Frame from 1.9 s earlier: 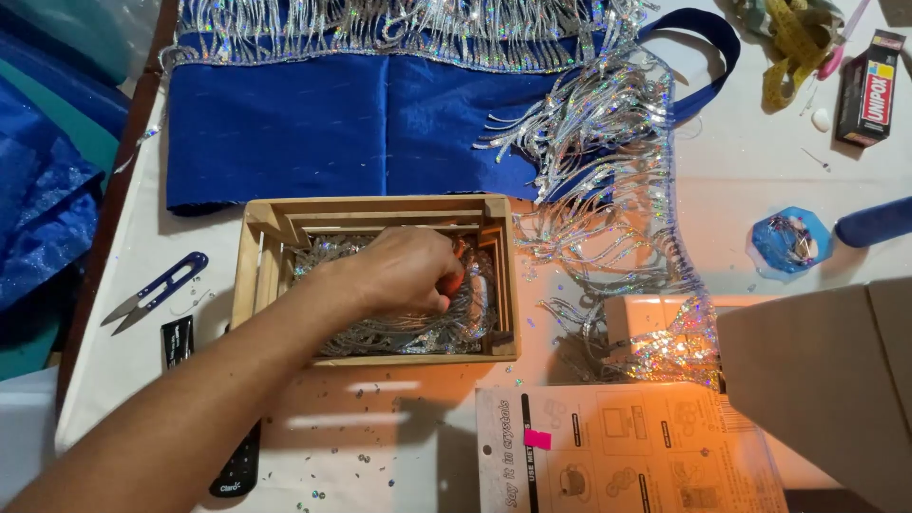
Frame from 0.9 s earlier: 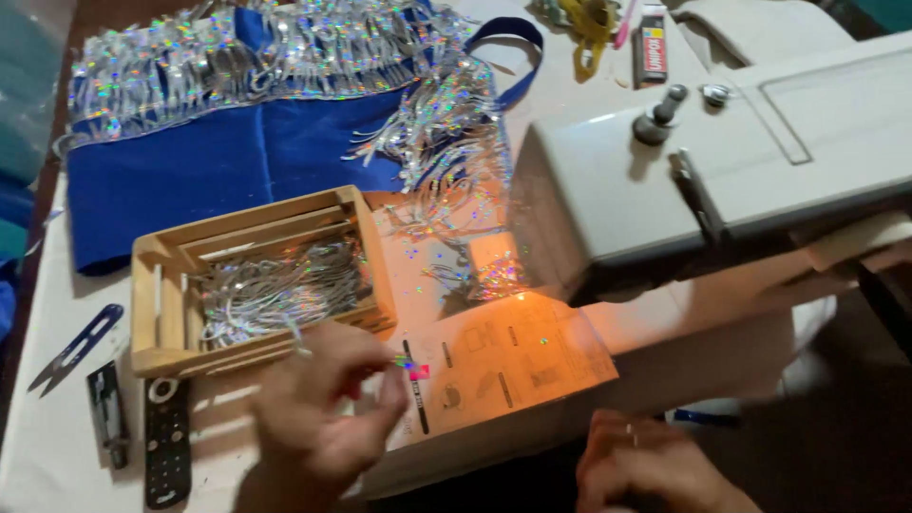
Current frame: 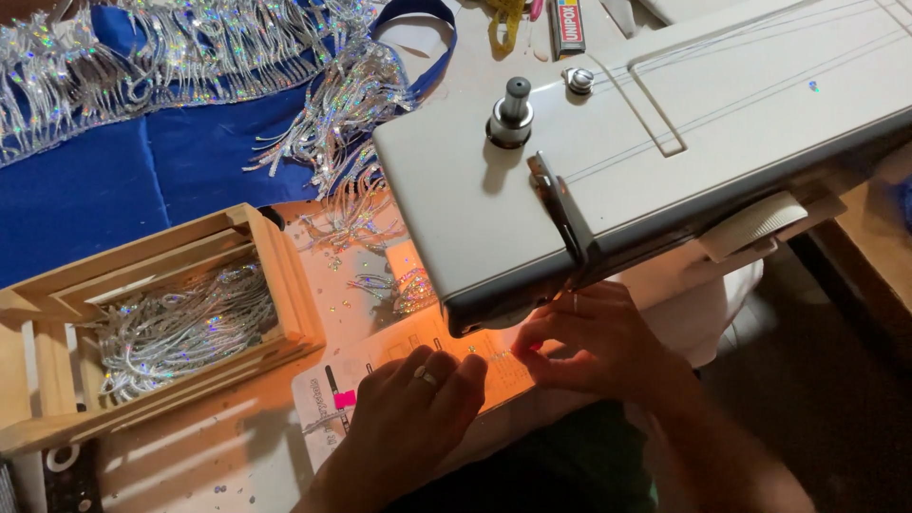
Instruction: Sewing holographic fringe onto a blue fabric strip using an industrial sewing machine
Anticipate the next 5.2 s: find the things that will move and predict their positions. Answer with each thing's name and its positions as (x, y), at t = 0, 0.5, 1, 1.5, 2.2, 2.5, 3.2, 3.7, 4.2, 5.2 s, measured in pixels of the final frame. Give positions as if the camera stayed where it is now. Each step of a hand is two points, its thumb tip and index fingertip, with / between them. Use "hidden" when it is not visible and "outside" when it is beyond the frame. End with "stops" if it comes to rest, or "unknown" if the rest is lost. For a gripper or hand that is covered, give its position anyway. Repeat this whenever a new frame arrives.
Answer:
left hand: (465, 370)/(472, 363) (414, 354)/(431, 369) (410, 365)/(421, 369) (408, 354)/(427, 370) (407, 354)/(426, 370) (411, 355)/(429, 367) (407, 360)/(430, 373) (446, 326)/(433, 353) (447, 325)/(434, 348) (449, 322)/(431, 346)
right hand: (516, 335)/(525, 345) (544, 315)/(567, 310) (542, 304)/(569, 303) (546, 321)/(546, 282) (517, 326)/(505, 274) (518, 329)/(505, 265) (504, 323)/(506, 271) (509, 325)/(510, 274) (517, 321)/(518, 266) (508, 319)/(517, 258)

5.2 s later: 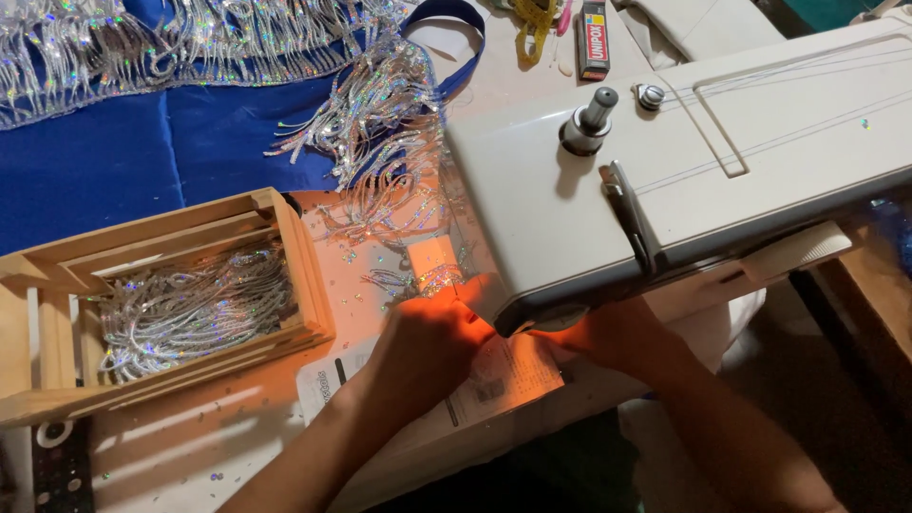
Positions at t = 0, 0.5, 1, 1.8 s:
right hand: (530, 325)/(543, 264) (525, 330)/(542, 266) (514, 315)/(549, 301) (553, 310)/(546, 305)

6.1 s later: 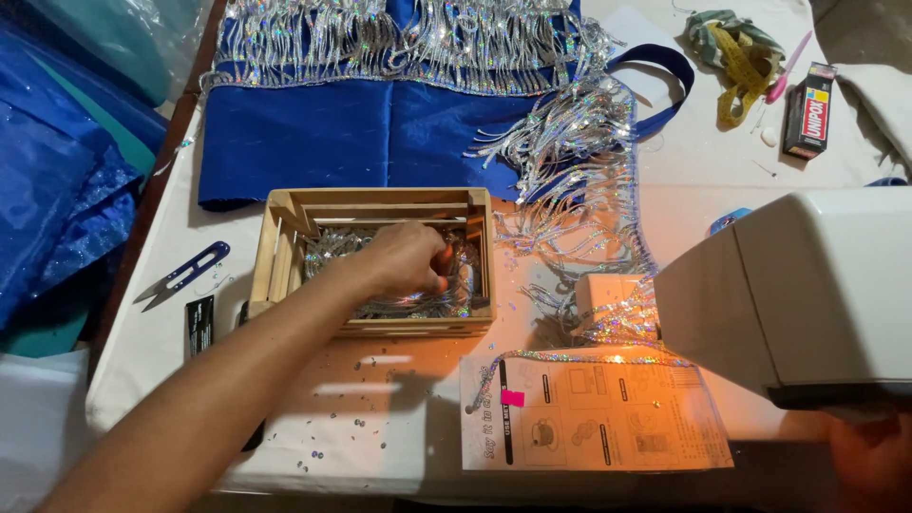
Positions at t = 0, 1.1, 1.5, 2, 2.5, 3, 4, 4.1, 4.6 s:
silver holographic sequin strand: hidden (372, 255) (422, 271) (581, 447) (578, 436) (604, 425) (573, 390) stops
left hand: (444, 290)/(439, 283) (389, 225)/(390, 219) (439, 275)/(440, 263) (659, 479)/(661, 481) (667, 474)/(668, 479) (710, 461)/(705, 468) (668, 396)/(652, 398) (654, 395)/(649, 391) (649, 390)/(640, 403)

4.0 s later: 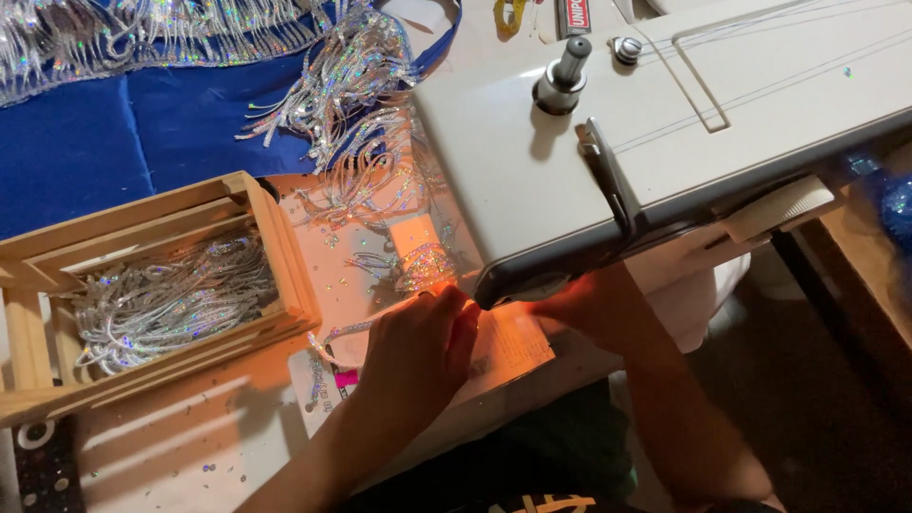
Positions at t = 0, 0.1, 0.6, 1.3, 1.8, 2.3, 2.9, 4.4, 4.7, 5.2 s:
silver holographic sequin strand: (406, 342) (404, 342) (396, 340) (393, 337) (392, 330) (337, 349) (319, 339) stops
left hand: (470, 316)/(459, 324) (466, 319)/(459, 317) (464, 316)/(456, 331) (466, 315)/(460, 326) (417, 317)/(415, 291) (277, 378)/(264, 336) (175, 298)/(190, 298) (165, 290)/(169, 290) (173, 287)/(175, 286) (479, 314)/(468, 313)
right hand: (523, 306)/(547, 287) (518, 307)/(542, 270) (511, 305)/(537, 260) (502, 295)/(524, 258) (482, 294)/(489, 261) (513, 291)/(537, 302) (514, 291)/(539, 303) (519, 308)/(540, 263) stops

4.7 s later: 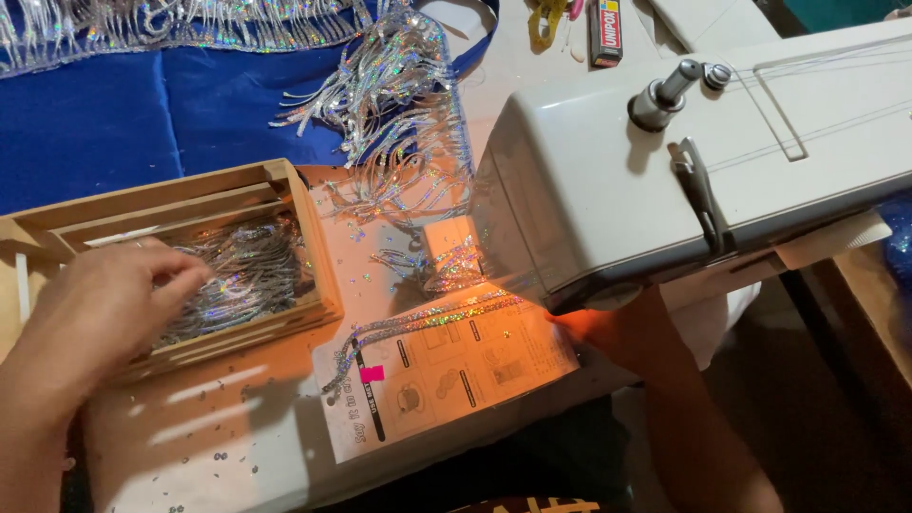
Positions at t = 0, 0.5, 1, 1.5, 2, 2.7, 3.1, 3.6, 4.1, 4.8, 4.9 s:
silver holographic sequin strand: hidden hidden hidden hidden hidden hidden (216, 291) (100, 261) (351, 452) (407, 442) (418, 432)
left hand: (204, 272)/(204, 271) (513, 322)/(501, 320) (511, 311)/(493, 327) (514, 318)/(486, 330) (517, 316)/(497, 323) (297, 339)/(312, 347) (221, 280)/(196, 302) (97, 263)/(103, 270) (296, 471)/(306, 480) (389, 461)/(387, 471) (409, 462)/(402, 450)
right hand: (541, 317)/(563, 270) (546, 313)/(568, 271) (544, 308)/(565, 270) (551, 305)/(570, 272) (553, 304)/(572, 276) (634, 307)/(649, 316) (657, 355)/(649, 361) (629, 418)/(621, 409) outside/(469, 440) (482, 458)/(531, 434) (495, 452)/(548, 440)

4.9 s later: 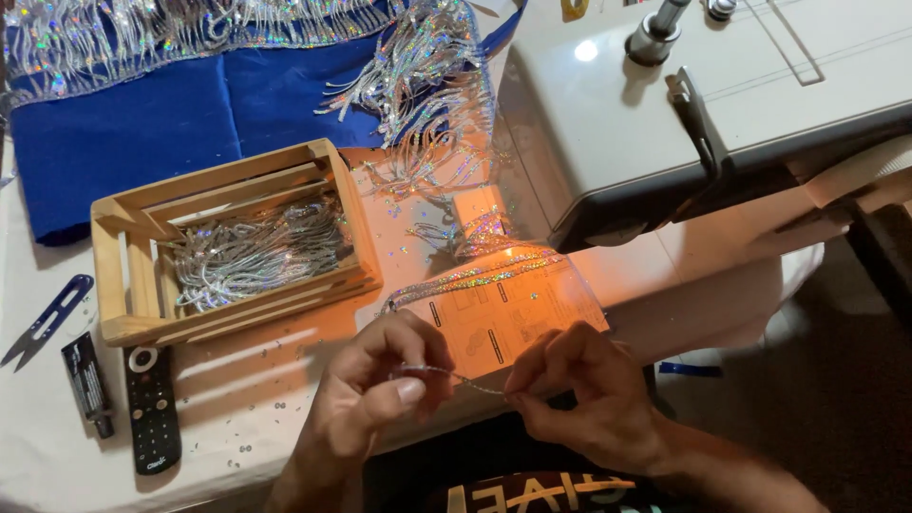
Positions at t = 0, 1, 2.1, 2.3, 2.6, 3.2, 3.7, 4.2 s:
silver holographic sequin strand: (435, 372) (470, 396) (485, 299) (486, 296) (485, 296) (483, 298) (484, 300) (468, 298)
left hand: (422, 391)/(418, 383) (526, 385)/(513, 391) (541, 292)/(543, 287) (532, 280)/(530, 283) (526, 282)/(523, 288) (528, 278)/(522, 289) (530, 283)/(523, 292) (416, 309)/(419, 282)
right hand: (510, 398)/(558, 385) (543, 386)/(560, 390) (585, 271)/(601, 277) (578, 254)/(591, 255) (576, 251)/(590, 249) (575, 290)/(598, 281) (577, 286)/(592, 279) (590, 284)/(565, 265)

